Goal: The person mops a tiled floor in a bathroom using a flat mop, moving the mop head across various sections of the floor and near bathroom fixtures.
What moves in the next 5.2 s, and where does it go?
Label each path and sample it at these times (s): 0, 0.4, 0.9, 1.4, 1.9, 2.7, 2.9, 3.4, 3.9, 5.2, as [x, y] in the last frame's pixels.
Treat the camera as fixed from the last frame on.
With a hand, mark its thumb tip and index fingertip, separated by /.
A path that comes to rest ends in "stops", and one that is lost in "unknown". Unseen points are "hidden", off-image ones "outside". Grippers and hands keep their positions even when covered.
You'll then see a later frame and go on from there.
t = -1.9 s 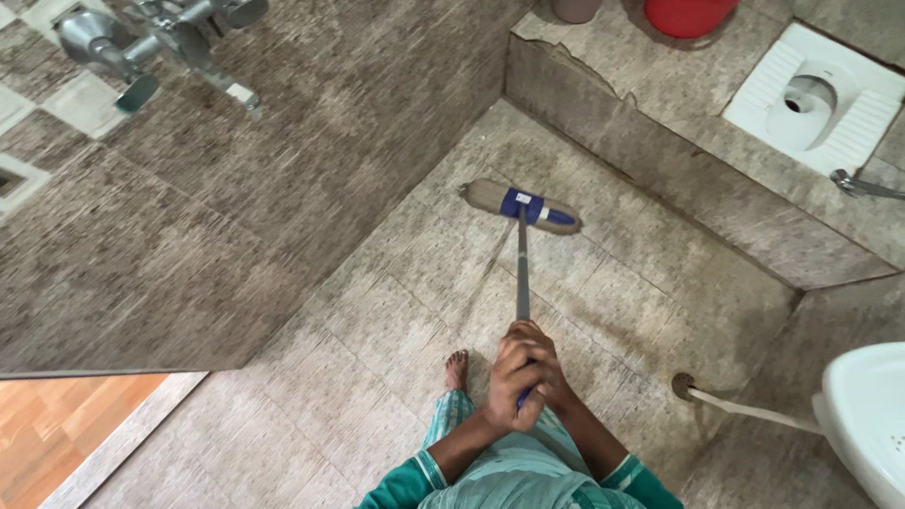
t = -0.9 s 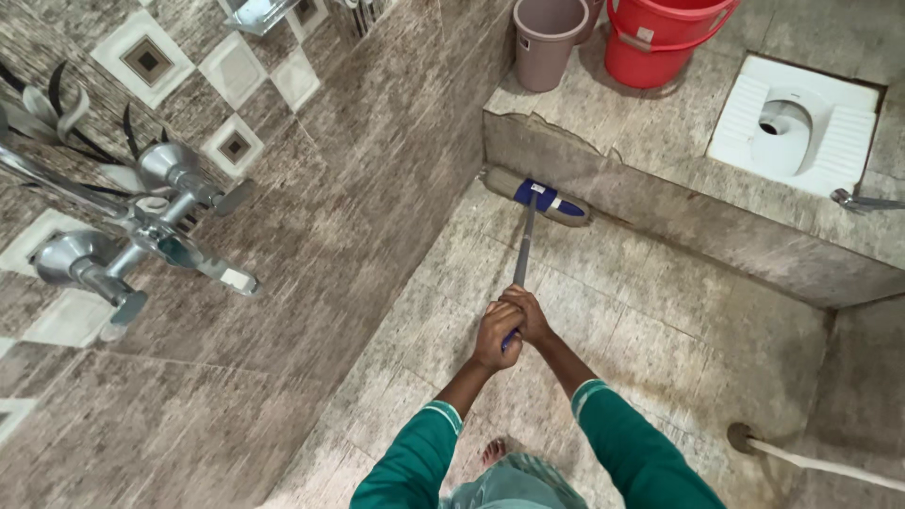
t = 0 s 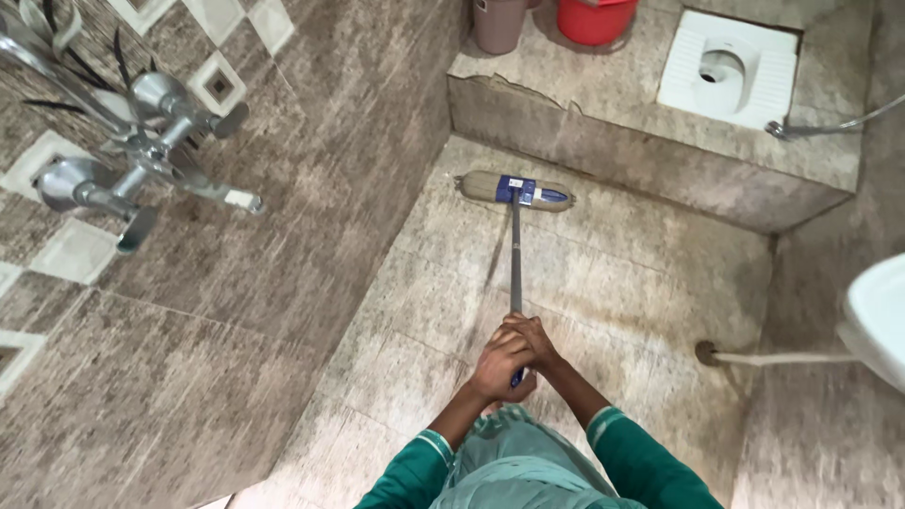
flat mop with blue head and grey handle: [516, 247] [541, 356] [554, 343] [564, 225] [566, 288] [586, 293] [588, 302] [585, 370] [601, 335] [553, 434]
left hand: [530, 377]/[533, 361] outside outside [553, 331]/[566, 310] [563, 428]/[574, 410] [560, 422]/[575, 401] [565, 427]/[572, 395] outside [578, 476]/[581, 469] outside
right hand: [516, 317]/[492, 325] [525, 486]/[528, 473] [536, 458]/[545, 460] [524, 303]/[523, 295] [533, 379]/[532, 375] [532, 377]/[534, 369] [536, 381]/[539, 374] [540, 455]/[544, 450] [549, 426]/[558, 417] outside

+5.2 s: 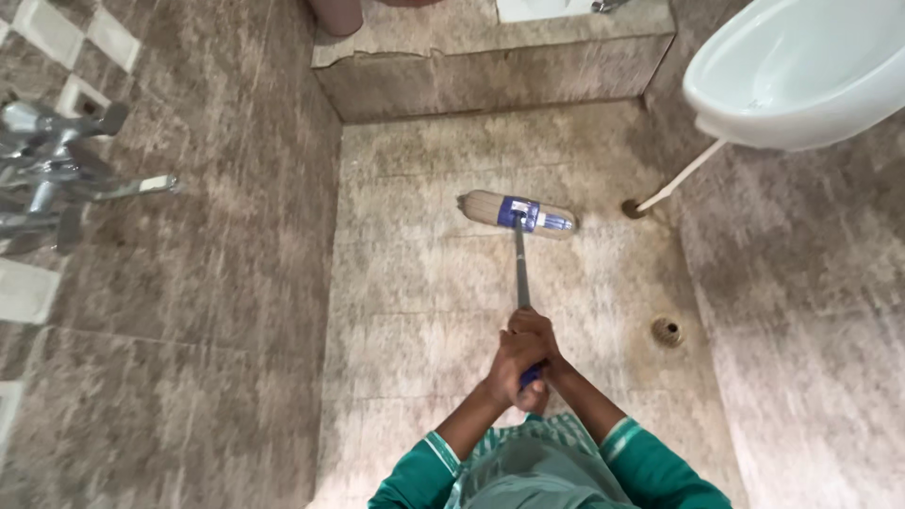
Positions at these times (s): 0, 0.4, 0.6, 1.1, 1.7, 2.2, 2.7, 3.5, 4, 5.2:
flat mop with blue head and grey handle: [520, 259] [502, 316] [515, 322] [544, 291] [555, 313] [555, 301] [549, 291] [541, 296] [563, 312] [558, 324]
left hand: [544, 384]/[547, 363] [563, 507]/[551, 473] outside/[578, 476] [633, 442]/[620, 395] [662, 481]/[649, 453] [677, 448]/[660, 421] [660, 440]/[643, 416] [647, 440]/[635, 412] [701, 462]/[674, 423] [702, 473]/[675, 422]
right hand: [516, 347]/[522, 346] [502, 412]/[522, 424] [515, 412]/[533, 424] [555, 359]/[566, 367] [565, 402]/[586, 406] [569, 385]/[589, 386] [567, 378]/[582, 376] [558, 382]/[573, 381] [616, 407]/[613, 400] [620, 369]/[597, 380]

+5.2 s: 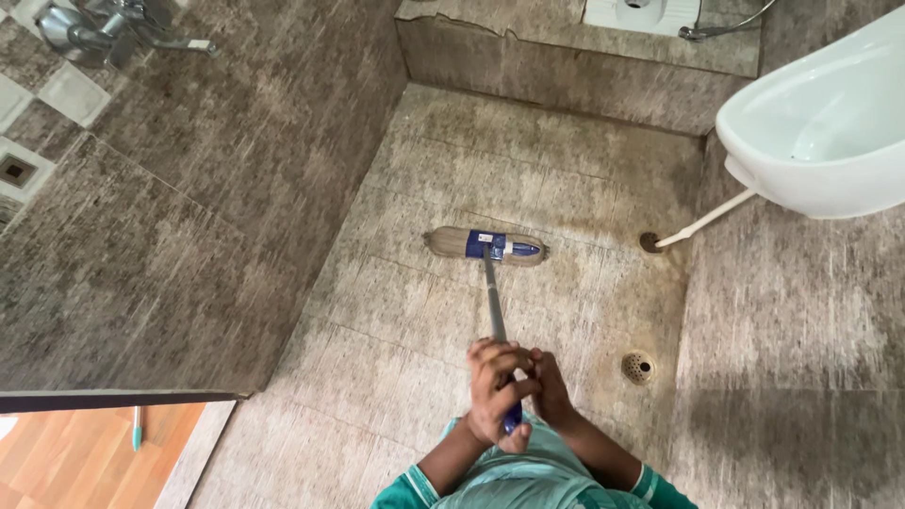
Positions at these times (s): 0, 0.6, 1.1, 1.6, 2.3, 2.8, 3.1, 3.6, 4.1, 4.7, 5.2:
flat mop with blue head and grey handle: [492, 286] [502, 280] [536, 354] [542, 323] [583, 311] [587, 295] [598, 306] [568, 275] [580, 296] [588, 296] [560, 283]
left hand: [531, 425]/[535, 384] [546, 403]/[530, 358] [602, 447]/[591, 444] [594, 420]/[579, 415] [660, 381]/[639, 383] [663, 366]/[643, 364] [684, 380]/[664, 375] [633, 341]/[620, 342] [655, 357]/[642, 365] [663, 346]/[652, 352] [637, 347]/[625, 355]
right hand: [544, 358]/[519, 360] [521, 380]/[515, 381] outside [590, 477]/[590, 474] [685, 442]/[688, 439] [678, 415]/[684, 414] [711, 434]/[717, 430] [647, 396]/[654, 393] [673, 443]/[686, 441] [710, 428]/[715, 423] [655, 397]/[666, 393]

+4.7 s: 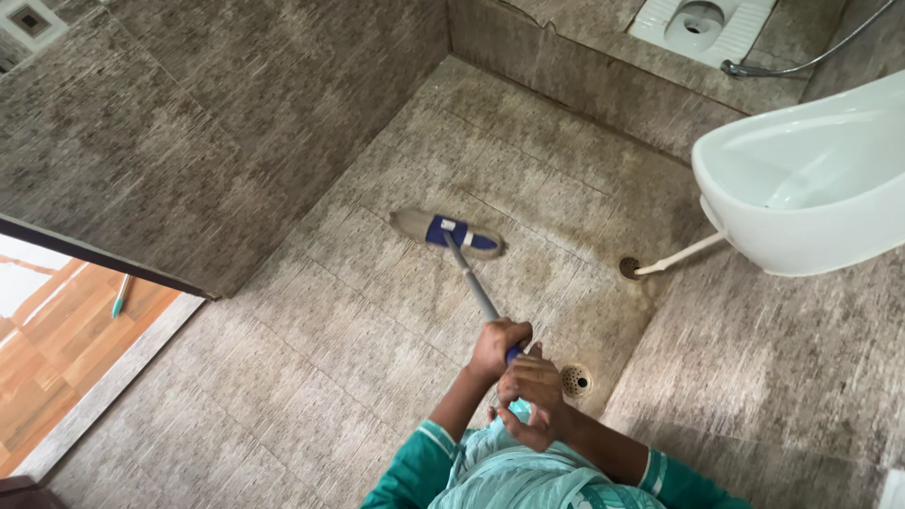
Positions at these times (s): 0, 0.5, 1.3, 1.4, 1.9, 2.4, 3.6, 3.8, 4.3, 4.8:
flat mop with blue head and grey handle: [467, 273] [456, 259] [397, 179] [397, 181] [394, 157] [390, 170] [384, 157] [383, 151] [379, 164] [391, 181]
left hand: [533, 344]/[520, 346] [517, 340]/[503, 344] [456, 251]/[439, 257] [453, 254]/[440, 255] [442, 244]/[435, 241] [443, 259]/[433, 257] [426, 243]/[419, 241] [429, 233]/[421, 232] [435, 245]/[424, 247] [433, 261]/[424, 260]
right hand: [505, 408]/[511, 405] [479, 371]/[492, 373] [395, 258]/[411, 257] [393, 262]/[409, 261] [383, 237]/[396, 239] [379, 256]/[396, 259] [371, 250]/[378, 245] [372, 241]/[388, 241] [370, 245]/[383, 246] [382, 276]/[390, 276]

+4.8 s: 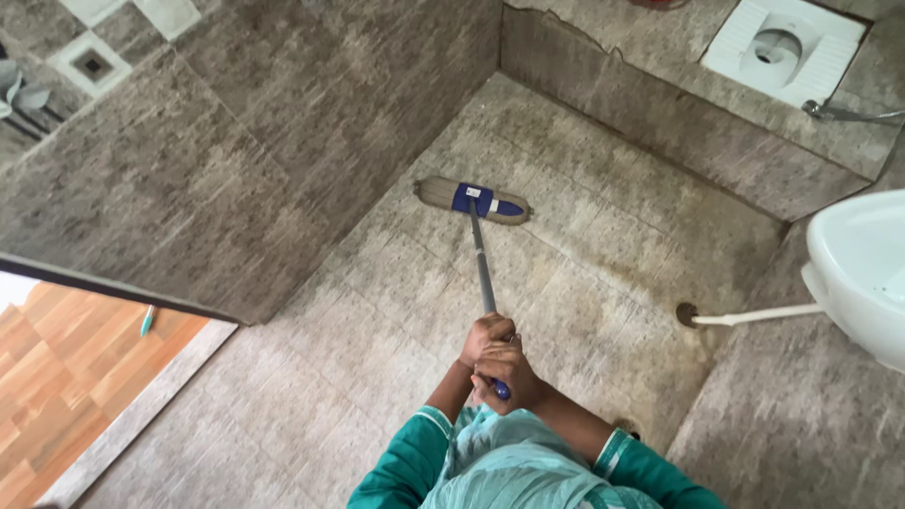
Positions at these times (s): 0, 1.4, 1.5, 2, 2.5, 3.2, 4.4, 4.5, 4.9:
flat mop with blue head and grey handle: [479, 253] [510, 315] [514, 326] [515, 342] [511, 330] [510, 313] [517, 352] [520, 366] [504, 332]
left hand: [515, 339]/[506, 337] [554, 393]/[544, 394] [562, 405]/[552, 405] [576, 425]/[561, 431] [564, 424]/[551, 422] [565, 394]/[554, 390] [591, 441]/[577, 435] [601, 451]/[581, 452] [568, 410]/[558, 408]
right hand: [476, 377]/[486, 379] [530, 456]/[543, 459] [539, 475]/[551, 476] [552, 497]/[565, 498] [537, 496]/[555, 495] [541, 455]/[557, 450] [586, 492]/[594, 508] outside [558, 462]/[562, 472]

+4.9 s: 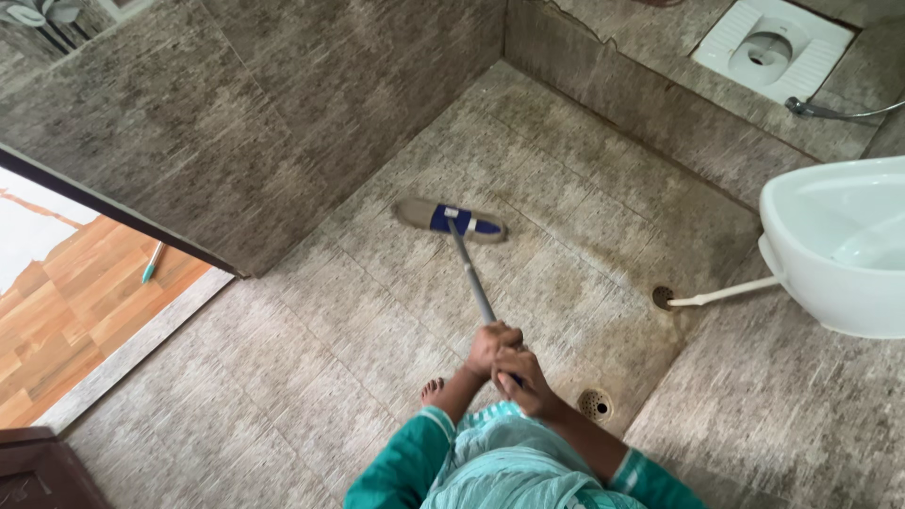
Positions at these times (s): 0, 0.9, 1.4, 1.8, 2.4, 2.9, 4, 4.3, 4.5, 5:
flat mop with blue head and grey handle: [468, 267] [465, 262] [470, 268] [464, 246] [443, 180] [441, 170] [469, 168] [491, 180] [498, 187] [506, 186]
left hand: [523, 348]/[515, 346] [519, 353]/[510, 348] [537, 347]/[526, 345] [520, 341]/[509, 340] [491, 258]/[482, 260] [488, 253]/[478, 252] [515, 252]/[507, 250] [556, 247]/[543, 254] [566, 265]/[555, 269] [571, 266]/[559, 268]
right hand: [502, 378]/[506, 389] [497, 369]/[502, 384] [516, 389]/[526, 390] [496, 377]/[503, 376] [461, 273]/[465, 276] [457, 258]/[459, 259] [496, 267]/[495, 266] [545, 262]/[546, 266] [561, 278]/[565, 280] [572, 285]/[576, 282]

